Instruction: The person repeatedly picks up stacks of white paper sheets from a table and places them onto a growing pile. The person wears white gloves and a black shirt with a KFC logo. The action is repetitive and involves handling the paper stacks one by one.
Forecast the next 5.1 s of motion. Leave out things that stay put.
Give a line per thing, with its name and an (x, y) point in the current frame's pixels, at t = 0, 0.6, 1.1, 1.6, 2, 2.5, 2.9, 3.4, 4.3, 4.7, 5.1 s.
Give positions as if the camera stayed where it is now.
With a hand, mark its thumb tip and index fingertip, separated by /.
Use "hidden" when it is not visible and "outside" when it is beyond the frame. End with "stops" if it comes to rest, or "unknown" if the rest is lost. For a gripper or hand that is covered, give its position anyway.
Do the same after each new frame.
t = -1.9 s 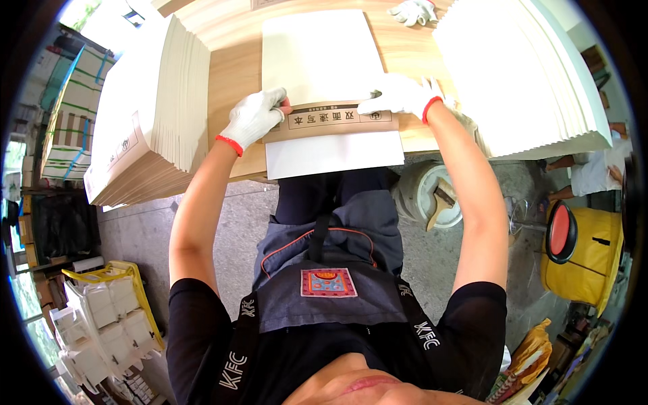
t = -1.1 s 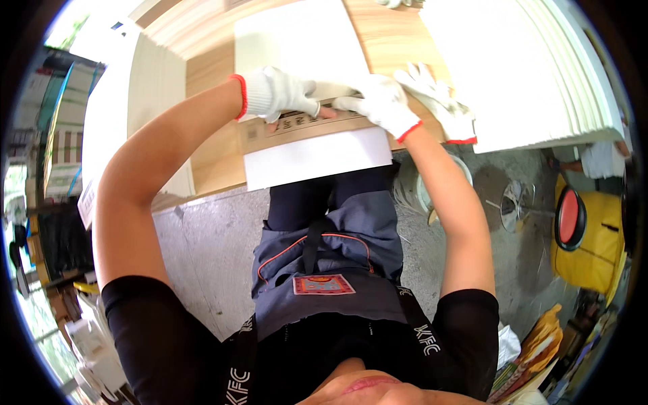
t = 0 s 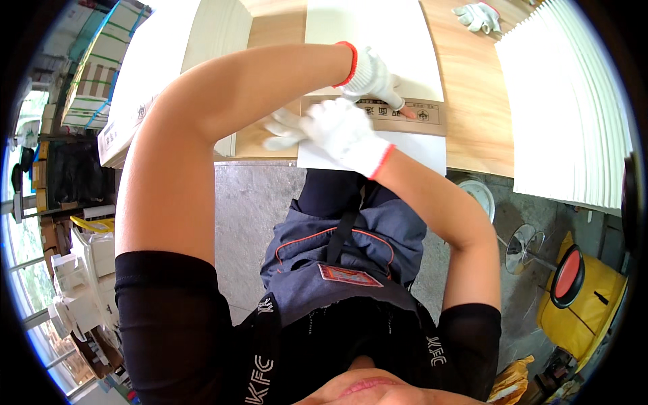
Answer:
white paper pad with brown label: (373, 59) (375, 55) (379, 49) (375, 59) (193, 24) (163, 49) (149, 59) stops
loose white glove with red cuff: (294, 128) (500, 128) stops
left hand: (339, 98)/(403, 117) (357, 161)/(365, 131) (319, 99)/(328, 96) (313, 97)/(316, 93) (106, 152)/(107, 127) (120, 124)/(124, 122) (117, 127)/(77, 125) unknown
right hand: (321, 125)/(322, 122) (437, 130)/(432, 116) (434, 132)/(436, 120) (440, 65)/(431, 60) outside (216, 26)/(232, 20) (253, 76)/(274, 57) (451, 195)/(453, 176) unknown

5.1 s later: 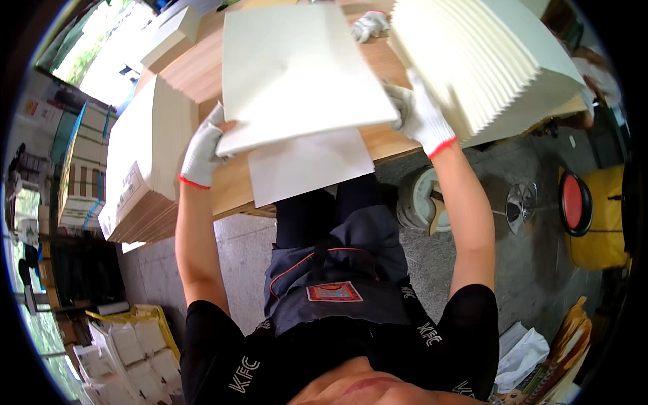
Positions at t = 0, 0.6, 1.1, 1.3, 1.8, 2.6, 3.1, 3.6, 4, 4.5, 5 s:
white paper pad with brown label: (296, 76) (292, 111) (287, 109) (287, 110) (286, 109) (283, 109) (284, 104) (288, 105) (285, 103) stops
loose white glove with red cuff: (393, 99) (393, 99) (393, 99) (393, 99) (393, 99) (393, 99) (393, 99) (393, 99) (397, 103) (236, 186) (357, 139)
left hand: (235, 121)/(237, 98) (254, 165)/(232, 148) (268, 194)/(246, 172) (267, 194)/(245, 172) (270, 193)/(247, 173) (277, 197)/(277, 164) (269, 155)/(258, 155) (268, 159)/(304, 128) (268, 154)/(319, 142) (276, 150)/(328, 141) (277, 146)/(317, 140)
right hand: (402, 73)/(374, 93) (357, 115)/(366, 105) (354, 158)/(364, 126) (353, 158)/(362, 126) (353, 156)/(363, 125) (360, 152)/(366, 122) (329, 125)/(336, 112) (324, 130)/(336, 125) (397, 107)/(392, 93) (256, 178)/(255, 174) (379, 142)/(369, 128)

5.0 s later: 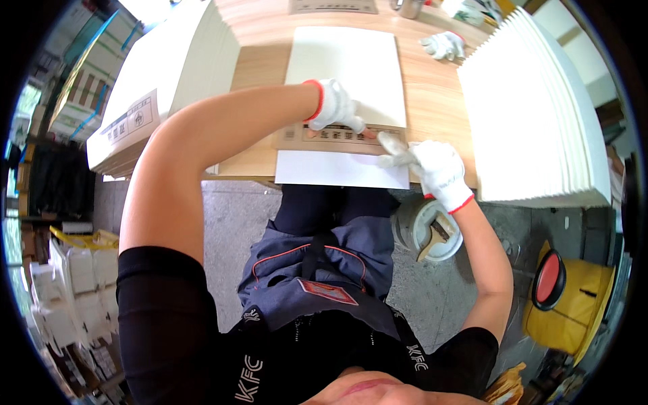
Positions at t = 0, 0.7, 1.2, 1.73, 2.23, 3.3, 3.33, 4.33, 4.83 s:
white paper pad with brown label: (346, 83) (347, 85) (369, 77) (168, 53) (137, 83) (152, 75) stops
white paper pad with brown label: (577, 101) (577, 101) (577, 101) (577, 101) (577, 101) (577, 101) (577, 101) (591, 114) (453, 62)
loose white glove with red cuff: (401, 154) (461, 152) stops
left hand: (319, 126)/(360, 136) (291, 141)/(301, 140) (314, 111)/(323, 116) (102, 143)/(104, 126) (106, 143)/(107, 137) (574, 156)/(581, 135) (575, 150)/(580, 133) (583, 108)/(579, 110) (353, 44)/(364, 40)
right hand: (418, 164)/(415, 148) (398, 160)/(396, 144) (419, 87)/(406, 92) (287, 18)/(288, 10) (191, 52)/(213, 51) (418, 209)/(414, 202) (424, 212)/(420, 205) (586, 202)/(601, 182) (522, 156)/(487, 149)

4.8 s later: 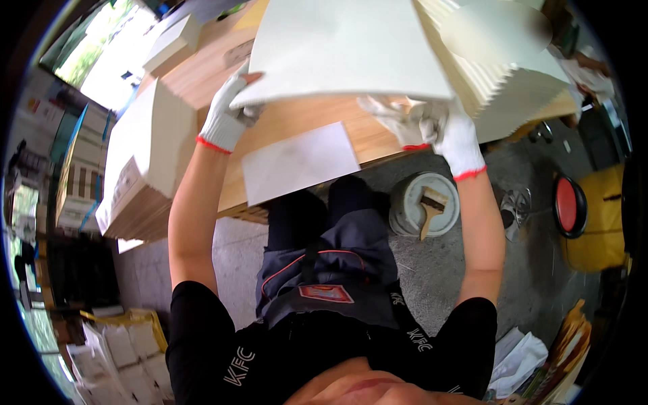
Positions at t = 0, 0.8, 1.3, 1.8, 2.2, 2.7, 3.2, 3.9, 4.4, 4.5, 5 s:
white paper pad with brown label: (339, 49) (285, 120) (281, 116) (280, 117) (280, 117) (276, 118) (275, 114) (280, 113) (282, 116) (279, 116) (274, 112)
loose white glove with red cuff: (397, 119) (397, 119) (397, 119) (397, 119) (397, 119) (397, 119) (397, 119) (397, 119) (269, 179) (239, 193) (356, 144)
left hand: (256, 79)/(267, 70) (259, 195)/(238, 170) (261, 194)/(241, 175) (261, 194)/(242, 177) (260, 194)/(241, 177) (274, 205)/(266, 169) (262, 169)/(257, 164) (261, 160)/(309, 146) (273, 153)/(320, 144) (271, 154)/(321, 146) (279, 157)/(308, 142)
right hand: (435, 87)/(404, 101) (339, 159)/(350, 129) (341, 160)/(351, 126) (342, 159)/(351, 126) (341, 159)/(351, 126) (341, 158)/(351, 123) (320, 142)/(329, 129) (338, 127)/(340, 115) (280, 172)/(279, 164) (255, 182)/(252, 175) (363, 140)/(361, 130)

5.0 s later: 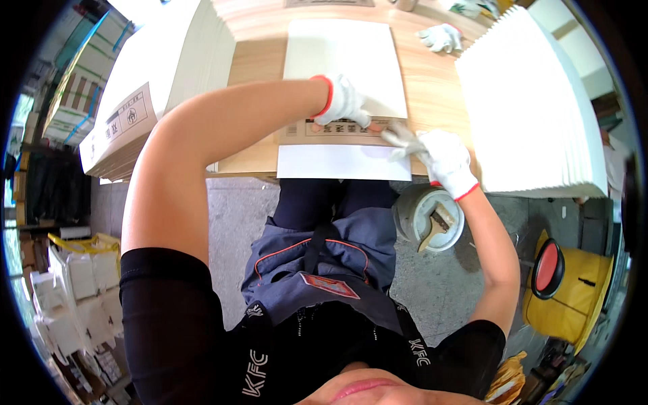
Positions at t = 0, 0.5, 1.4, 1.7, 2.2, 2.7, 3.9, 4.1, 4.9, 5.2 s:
white paper pad with brown label: (342, 77) (345, 80) (291, 54) (131, 59) (142, 77) (122, 86) (142, 70) stops
loose white glove with red cuff: (407, 145) (456, 136) stops
left hand: (327, 127)/(362, 123) (273, 141)/(291, 139) (201, 121)/(193, 85) (67, 144)/(74, 129) (97, 141)/(99, 134) (128, 133)/(123, 129) (502, 161)/(540, 126) (553, 153)/(576, 136) (552, 104)/(568, 123) (545, 105)/(561, 113)
right hand: (420, 146)/(422, 136) (394, 150)/(395, 130) (372, 71)/(361, 62) (206, 22)/(208, 22) (185, 58)/(203, 58) (154, 143)/(148, 111) (433, 158)/(447, 140) (441, 188)/(456, 174) (449, 215)/(461, 199) (448, 216)/(458, 200)

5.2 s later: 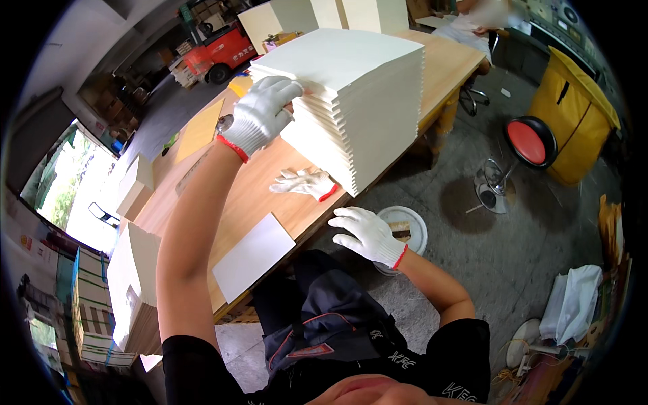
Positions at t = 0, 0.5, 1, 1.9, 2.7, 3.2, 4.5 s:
plain white paper pad: (339, 56) (339, 56) (341, 44) (293, 91) (243, 226) stops
left hand: (285, 111)/(300, 94) (294, 109)/(307, 92) (308, 64)/(313, 68) (211, 158)/(218, 154) (225, 277)/(206, 270) (241, 293)/(218, 278) (241, 291)/(221, 279)
right hand: (337, 238)/(336, 221) (336, 242)/(333, 225) (356, 207)/(352, 188) (332, 160)/(316, 169) (279, 217)/(284, 202) (289, 241)/(286, 213) (289, 240)/(286, 209)

